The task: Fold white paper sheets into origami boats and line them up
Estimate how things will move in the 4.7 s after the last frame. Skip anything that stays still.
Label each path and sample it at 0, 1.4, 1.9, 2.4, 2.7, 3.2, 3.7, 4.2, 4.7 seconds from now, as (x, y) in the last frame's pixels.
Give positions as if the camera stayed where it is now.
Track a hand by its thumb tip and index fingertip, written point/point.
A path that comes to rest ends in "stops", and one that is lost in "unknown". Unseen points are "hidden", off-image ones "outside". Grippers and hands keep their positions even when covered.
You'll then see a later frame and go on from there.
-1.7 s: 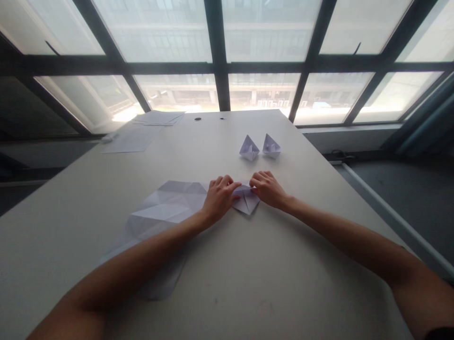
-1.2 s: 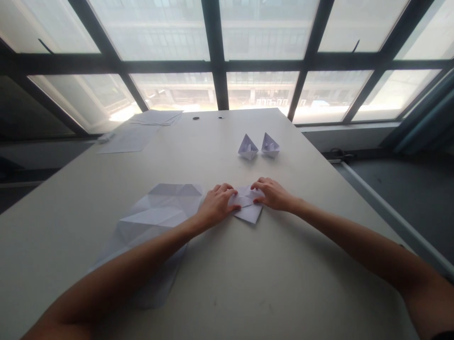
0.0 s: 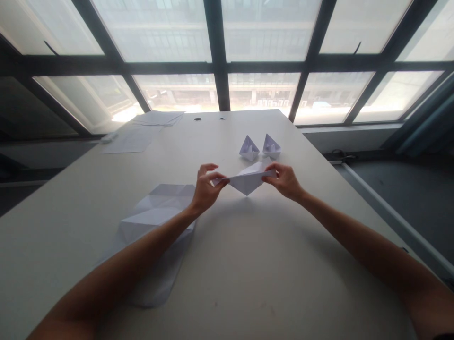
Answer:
white folded paper boat: (248, 178) (241, 169) (242, 180) (242, 185) (244, 188) (249, 193) (246, 200) (250, 203) (252, 202)
left hand: (230, 179)/(226, 180) (246, 180)/(243, 169) (246, 185)/(240, 164) (242, 179)/(242, 177) (238, 184)/(242, 174) (243, 187)/(244, 176) (243, 194)/(247, 191) (249, 209)/(246, 199) (249, 215)/(253, 206)
right hand: (261, 178)/(263, 171) (242, 182)/(241, 168) (240, 185)/(236, 173) (255, 181)/(245, 174) (259, 184)/(247, 176) (261, 190)/(249, 180) (253, 202)/(252, 203) (252, 207)/(253, 205) (257, 211)/(251, 205)

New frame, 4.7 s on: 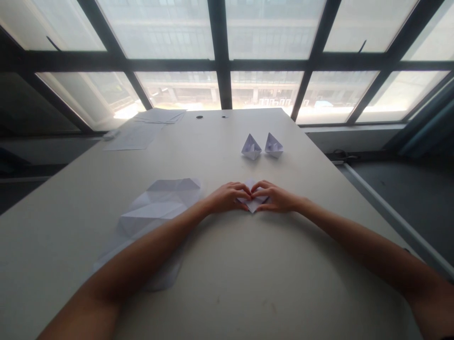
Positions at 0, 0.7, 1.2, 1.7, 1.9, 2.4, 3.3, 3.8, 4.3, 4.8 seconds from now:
white folded paper boat: (252, 198) (250, 192) (254, 194) (252, 187) (254, 190) (250, 197) (249, 199) (248, 197) (247, 187) (252, 192)
left hand: (249, 211)/(253, 203) (243, 185)/(246, 175) (249, 207)/(255, 188) (247, 185)/(244, 194) (247, 181)/(250, 183) (249, 183)/(246, 194) (250, 186)/(253, 188) (240, 193)/(250, 195) (247, 192)/(243, 172) (255, 190)/(247, 190)
right hand: (257, 208)/(250, 202) (255, 184)/(257, 189) (257, 186)/(256, 180) (257, 192)/(257, 193) (258, 180)/(260, 185) (251, 192)/(249, 180) (252, 188)/(249, 182) (259, 195)/(251, 196) (253, 195)/(253, 191) (246, 200)/(251, 191)

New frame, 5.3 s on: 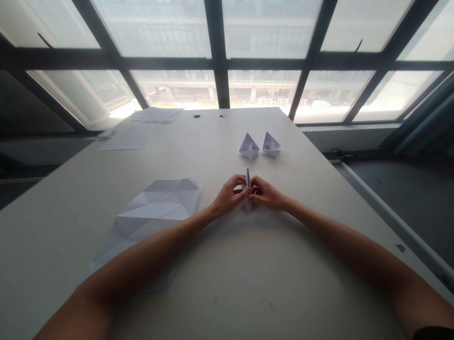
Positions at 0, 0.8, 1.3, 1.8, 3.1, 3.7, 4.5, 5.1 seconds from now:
white folded paper boat: (248, 191) (252, 184) (243, 182) (224, 164) (217, 148) stops
creased white paper sheet: (147, 224) (147, 224) (147, 224) (147, 224) (147, 224) (133, 233) (231, 192) (229, 194)
left hand: (251, 189)/(248, 185) (245, 184)/(251, 173) (239, 169)/(240, 172) (203, 150)/(205, 156) (215, 151)/(211, 146) (143, 218)/(161, 192) (216, 183)/(220, 172) (223, 192)/(215, 171)
right hand: (247, 197)/(249, 190) (262, 180)/(251, 174) (249, 172)/(250, 176) (242, 167)/(243, 171) unknown

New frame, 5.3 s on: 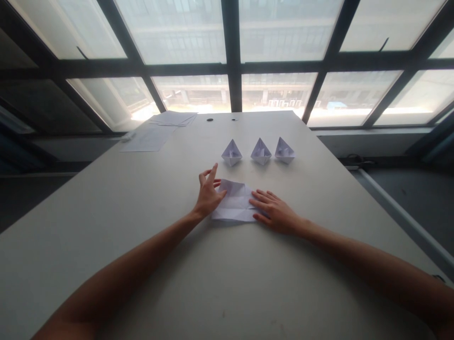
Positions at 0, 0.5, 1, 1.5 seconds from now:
left hand: (229, 190)/(218, 166) (243, 226)/(248, 203) (239, 215)/(247, 205) (239, 221)/(244, 206)

